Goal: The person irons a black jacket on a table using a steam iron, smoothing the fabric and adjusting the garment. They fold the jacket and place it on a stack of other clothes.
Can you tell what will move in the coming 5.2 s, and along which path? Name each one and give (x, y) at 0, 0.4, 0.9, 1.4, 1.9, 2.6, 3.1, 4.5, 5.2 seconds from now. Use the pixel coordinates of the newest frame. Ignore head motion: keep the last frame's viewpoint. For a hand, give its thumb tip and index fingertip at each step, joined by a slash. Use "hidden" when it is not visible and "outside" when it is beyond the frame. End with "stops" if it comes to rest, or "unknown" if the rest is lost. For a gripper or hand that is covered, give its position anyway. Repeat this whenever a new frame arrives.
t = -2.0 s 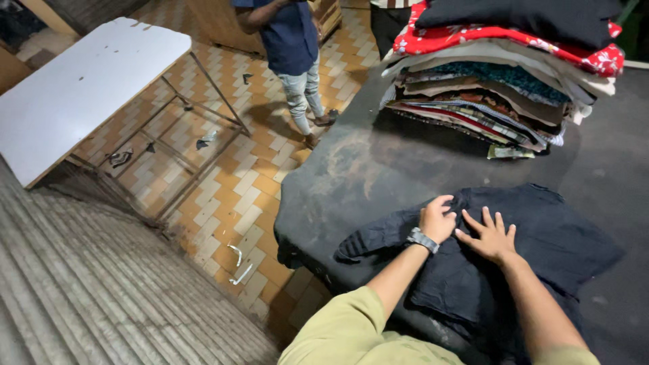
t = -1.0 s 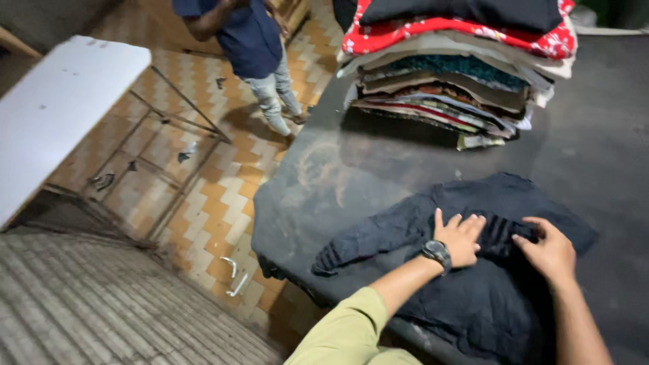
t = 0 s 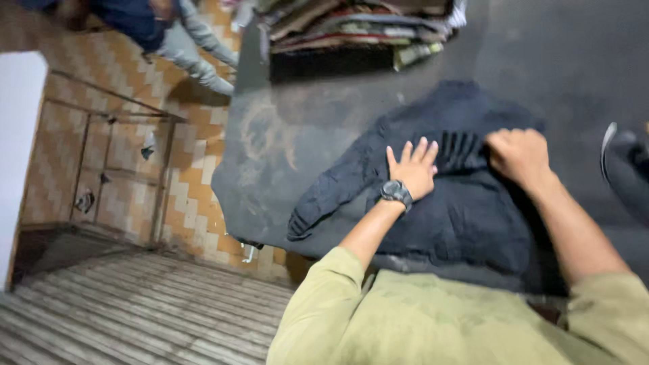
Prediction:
steam iron with wooden handle: (629, 172) (629, 172) (629, 172) (629, 172) (629, 172) (629, 172) (629, 172) (617, 163) hidden
left hand: (434, 171)/(435, 144) (441, 152)/(441, 145) (468, 170)/(473, 142) (464, 162)/(466, 132) (463, 163)/(467, 135) (475, 172)/(482, 143) (470, 172)/(476, 143) (335, 198)/(320, 187) (438, 163)/(431, 158)
right hand: (493, 148)/(493, 146) (474, 157)/(486, 159) (481, 170)/(490, 173) (478, 157)/(480, 158) (471, 167)/(477, 160) (490, 176)/(494, 173) (613, 166)/(619, 163) (628, 154)/outside (448, 155)/(463, 120)

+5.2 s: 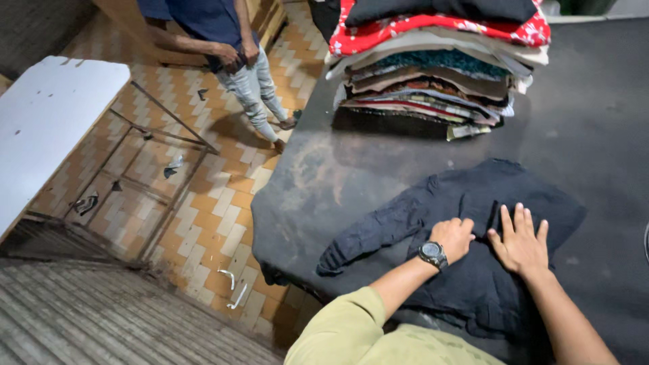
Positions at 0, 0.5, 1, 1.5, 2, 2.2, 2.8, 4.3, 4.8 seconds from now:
black jacket: (482, 243) (485, 244) (476, 247) (485, 246) (495, 262) (496, 261) (501, 251) (476, 240) (474, 246)
left hand: (473, 235)/(467, 229) (481, 228)/(480, 226) (418, 232)/(417, 223) (350, 206)/(346, 198) (446, 200)/(455, 193) (445, 203)/(446, 199) (422, 191)/(426, 185) (418, 237)/(436, 219) (455, 223)/(452, 193)
right hand: (486, 228)/(504, 200) (484, 225)/(501, 201) (506, 245)/(530, 219) (545, 300)/(561, 293) (601, 289)/(618, 289) (578, 272)/(590, 284) (577, 242)/(584, 250) (557, 217)/(595, 192) (562, 230)/(581, 221)

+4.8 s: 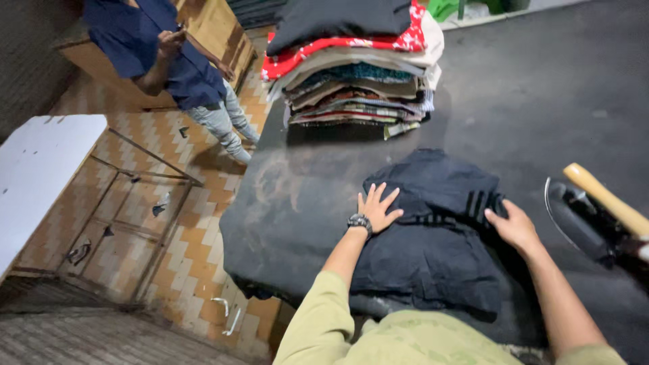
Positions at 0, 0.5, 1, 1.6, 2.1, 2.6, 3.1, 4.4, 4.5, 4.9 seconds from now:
steam iron with wooden handle: (593, 218) (593, 218) (593, 218) (593, 218) (593, 218) (593, 218) (593, 218) (542, 199) (512, 202) (490, 218)
left hand: (403, 211)/(397, 186) (421, 206)/(408, 184) (450, 235)/(443, 197) (446, 219)/(443, 200) (435, 212)/(436, 194) (437, 209)/(436, 190) (438, 216)/(435, 192) (396, 180)/(393, 182) (384, 178)/(378, 180) (382, 187)/(374, 190)
right hand: (488, 202)/(506, 192) (493, 208)/(519, 203) (488, 224)/(487, 211) (489, 206)/(497, 204) (507, 213)/(512, 209) (492, 216)/(489, 224) (494, 228)/(515, 224) (548, 203)/(558, 192) (530, 209)/(537, 195) (499, 219)/(527, 219)

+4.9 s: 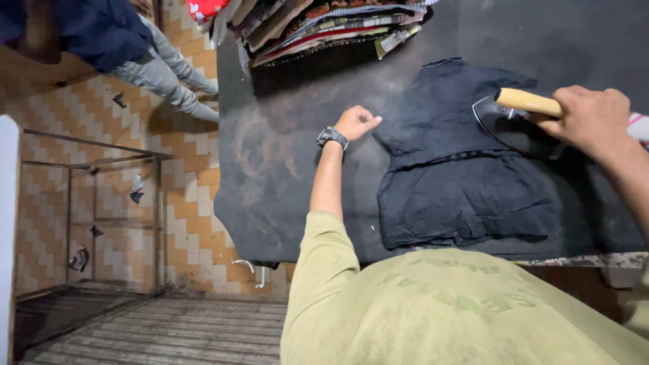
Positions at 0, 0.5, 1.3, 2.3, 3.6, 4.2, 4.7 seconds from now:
black jacket: (461, 154) (461, 154) (461, 157) (457, 161) (447, 156) stops
steam iron with wooden handle: (522, 122) (372, 139) (538, 116) (557, 111) outside stops
left hand: (387, 117)/(376, 122) (319, 90)/(323, 92) (390, 165)/(381, 151) (294, 197)/(283, 199) (423, 128)/(392, 104) (464, 95)/(445, 93) (477, 92)/(465, 92)
right hand: (533, 120)/(567, 113) (389, 135)/(388, 123) (542, 118)/(561, 100) (544, 128)/(573, 107) (473, 148)/(484, 134) (475, 152)/(475, 143) (472, 149)/(482, 144)

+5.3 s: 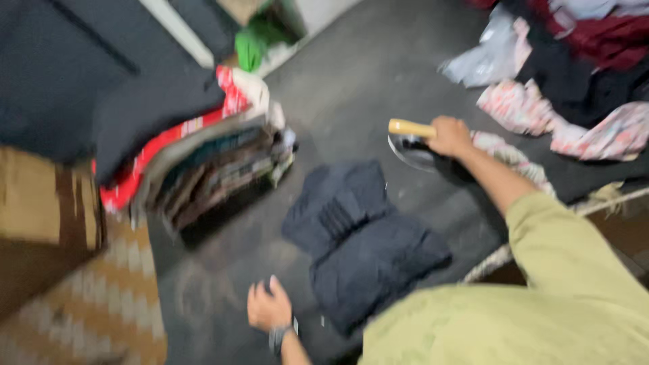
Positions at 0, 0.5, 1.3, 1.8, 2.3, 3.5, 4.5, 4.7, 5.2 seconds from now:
black jacket: (360, 235) (360, 235) (360, 235) (359, 233) (358, 230) (332, 205) (337, 207) (337, 208) (350, 221)
steam iron with wooden handle: (421, 145) (327, 218) (416, 134) (435, 136) stops
left hand: (273, 275)/(260, 280) (271, 280)/(261, 287) (272, 282)/(266, 279) (314, 299)/(313, 271) (319, 287)/(320, 271) (290, 237)/(295, 239) (294, 246)/(295, 244) (294, 248)/(286, 246) (296, 246)/(302, 253)
right hand: (423, 139)/(432, 130) (334, 224)/(332, 203) (421, 128)/(420, 119) (434, 224)/(405, 221) (428, 225)/(397, 223) (371, 177)/(383, 175) (379, 175)/(383, 181) (382, 178)/(383, 180) (384, 181)/(404, 181)

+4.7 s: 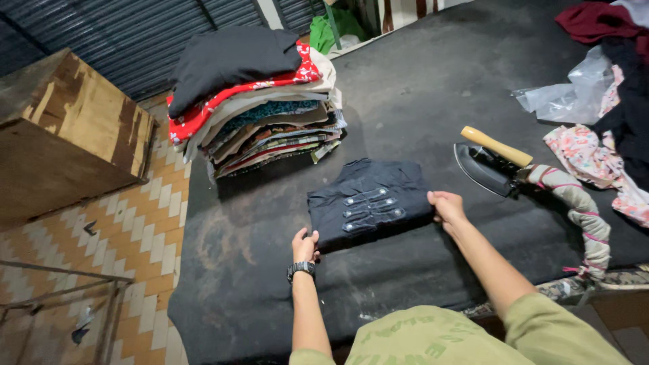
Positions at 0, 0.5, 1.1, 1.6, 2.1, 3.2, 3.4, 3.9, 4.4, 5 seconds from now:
black jacket: (370, 205) (378, 221) (378, 221) (378, 220) (381, 218) (373, 222) (374, 224) (375, 231) (367, 222) (371, 218)
steam iron with wooden handle: (491, 162) (491, 162) (491, 162) (491, 162) (483, 162) (439, 228) (417, 203) (410, 196) (440, 219) (423, 223)
left hand: (318, 229)/(311, 224) (321, 227)/(324, 236) (321, 203)/(321, 209) (317, 210)/(315, 216) (320, 222)/(310, 221) (329, 267)/(324, 261) (330, 256)/(325, 251) (331, 218)/(324, 219) (326, 235)/(316, 229) (379, 254)/(368, 237)
right hand: (424, 189)/(424, 192) (425, 193)/(444, 199) (423, 180)/(430, 178) (416, 183)/(429, 169) (476, 163)/(490, 148) (454, 225)/(450, 205) (432, 199)/(425, 184) (416, 192)/(423, 184) (443, 224)/(453, 209) (428, 221)/(434, 213)

